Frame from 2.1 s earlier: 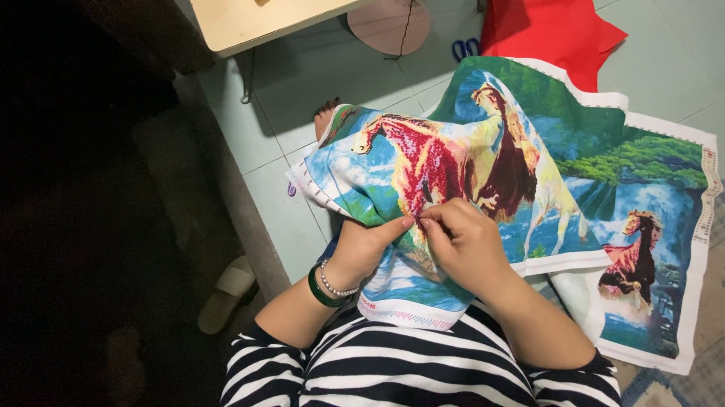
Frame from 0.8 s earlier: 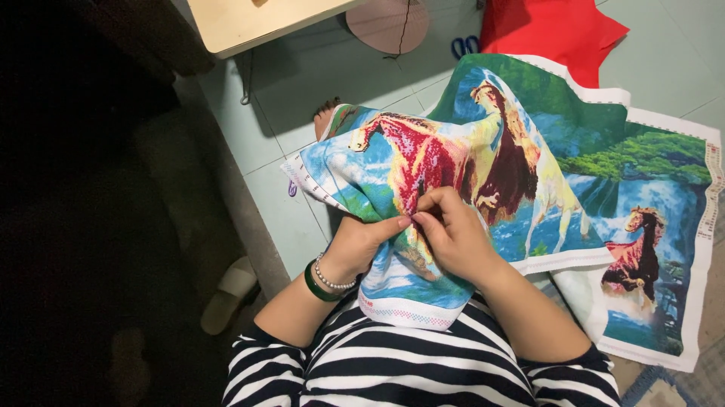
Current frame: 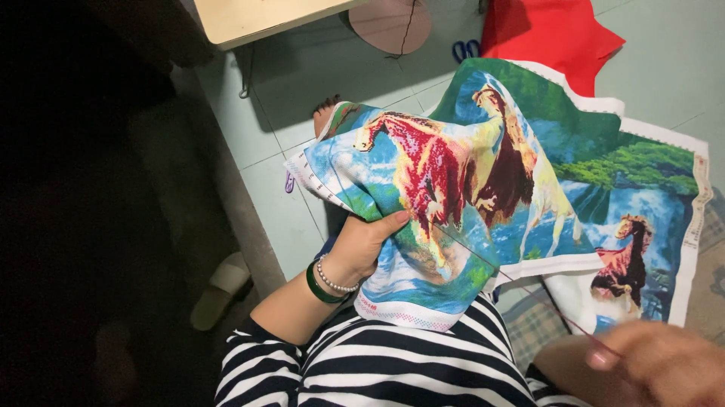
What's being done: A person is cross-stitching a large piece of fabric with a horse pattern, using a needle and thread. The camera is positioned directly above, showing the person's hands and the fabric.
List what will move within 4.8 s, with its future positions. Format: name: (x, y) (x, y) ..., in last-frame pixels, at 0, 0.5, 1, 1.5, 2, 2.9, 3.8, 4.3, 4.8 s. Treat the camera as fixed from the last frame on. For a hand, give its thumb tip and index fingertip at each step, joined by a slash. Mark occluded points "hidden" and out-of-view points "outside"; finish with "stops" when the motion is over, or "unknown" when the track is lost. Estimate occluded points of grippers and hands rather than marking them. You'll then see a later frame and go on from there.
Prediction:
needle with dark red thread: (591, 339) (503, 280) (428, 230) (421, 219) (420, 220) (417, 217) (405, 212) (532, 303) (486, 269)
left hand: (406, 213)/(401, 178) (416, 208)/(406, 182) (422, 221)/(411, 188) (418, 220)/(406, 186) (414, 221)/(402, 187) (418, 215)/(406, 183) (421, 227)/(413, 189) (406, 215)/(404, 179) (404, 214)/(397, 176)

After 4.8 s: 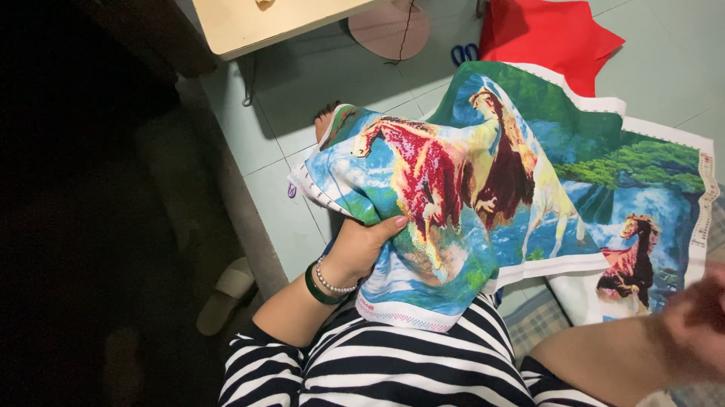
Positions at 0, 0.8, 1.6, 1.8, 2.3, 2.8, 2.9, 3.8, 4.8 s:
needle with dark red thread: (484, 271) (419, 222) (419, 222) (419, 221) (417, 218) (415, 217) (415, 216) (416, 216) (409, 274)
left hand: (402, 217)/(396, 180) (413, 222)/(403, 190) (414, 222)/(403, 191) (410, 222)/(400, 192) (413, 230)/(403, 192) (409, 230)/(400, 193) (409, 229)/(401, 192) (413, 226)/(404, 189) (411, 217)/(409, 186)

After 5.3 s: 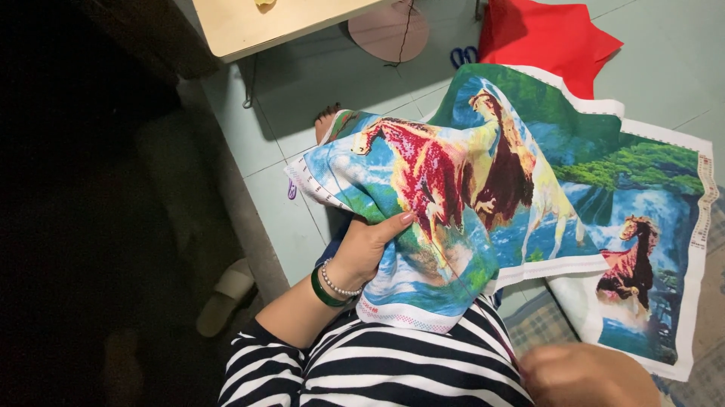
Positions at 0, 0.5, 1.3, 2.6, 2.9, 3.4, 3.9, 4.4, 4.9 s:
needle with dark red thread: (519, 364) (490, 324) (450, 270) (419, 229) stops
left hand: (409, 216)/(405, 183) (420, 212)/(409, 189) (418, 230)/(407, 189) (415, 229)/(409, 202) (413, 229)/(409, 202) (417, 230)/(410, 201) (418, 228)/(410, 198) (420, 228)/(412, 198) (423, 231)/(415, 197)
right hand: (548, 405)/outside (597, 396)/(584, 400) (470, 284)/(462, 281) (428, 231)/(421, 227) (426, 234)/(421, 231) (429, 230)/(426, 231) (426, 224)/(421, 228) stops

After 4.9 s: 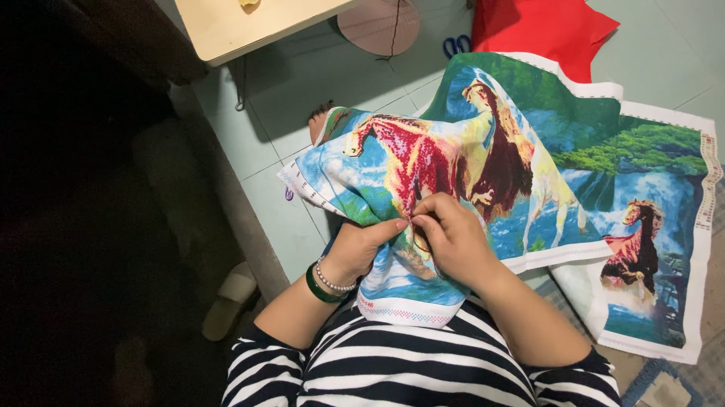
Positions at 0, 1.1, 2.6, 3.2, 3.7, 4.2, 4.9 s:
needle with dark red thread: (410, 217) (698, 272) (416, 219) (414, 220) stops
left hand: (415, 222)/(406, 189) (400, 220)/(390, 181) (410, 220)/(400, 190) (408, 217)/(400, 189) (408, 219)/(400, 188) (406, 218)/(399, 188) (410, 223)/(403, 188)
right hand: (417, 218)/(412, 217) (678, 269)/(688, 301) (428, 223)/(420, 218) (424, 222)/(418, 221) (422, 214)/(416, 218) (420, 215)/(415, 218) (414, 218)/(412, 218)

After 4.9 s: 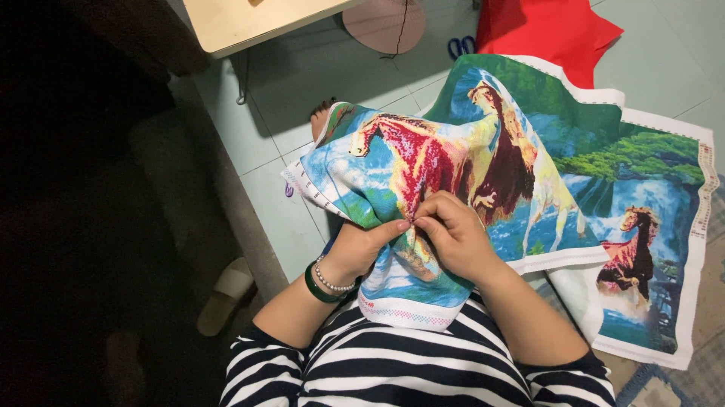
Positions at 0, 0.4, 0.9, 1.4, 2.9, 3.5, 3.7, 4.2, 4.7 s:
needle with dark red thread: (412, 220) (402, 220) (591, 217) (556, 324) (418, 217) (420, 216) (418, 214) (414, 216) (413, 215)
right hand: (417, 217)/(415, 218) (411, 223)/(407, 217) (675, 292)/(646, 246) (661, 359)/(621, 366) (428, 222)/(422, 217) (427, 215)/(425, 216) (426, 210)/(422, 213) (423, 210)/(418, 215) (419, 210)/(414, 214)

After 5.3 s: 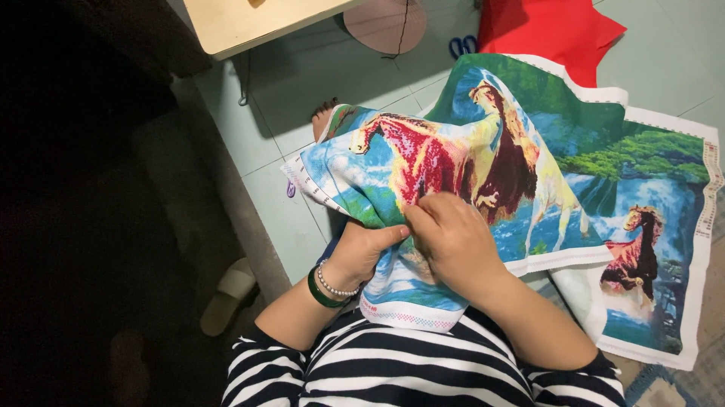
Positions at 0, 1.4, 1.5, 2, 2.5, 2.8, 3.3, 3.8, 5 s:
needle with dark red thread: (404, 214) (489, 189) (439, 217) (419, 220) (418, 220) (414, 216) (417, 219) (415, 218) (405, 222)
right hand: (419, 220)/(408, 208) (517, 182)/(513, 184) (459, 214)/(452, 211) (433, 224)/(424, 219) (430, 232)/(424, 225) (425, 228)/(421, 223) (428, 215)/(422, 217) (424, 213)/(419, 216) (417, 227)/(408, 220)

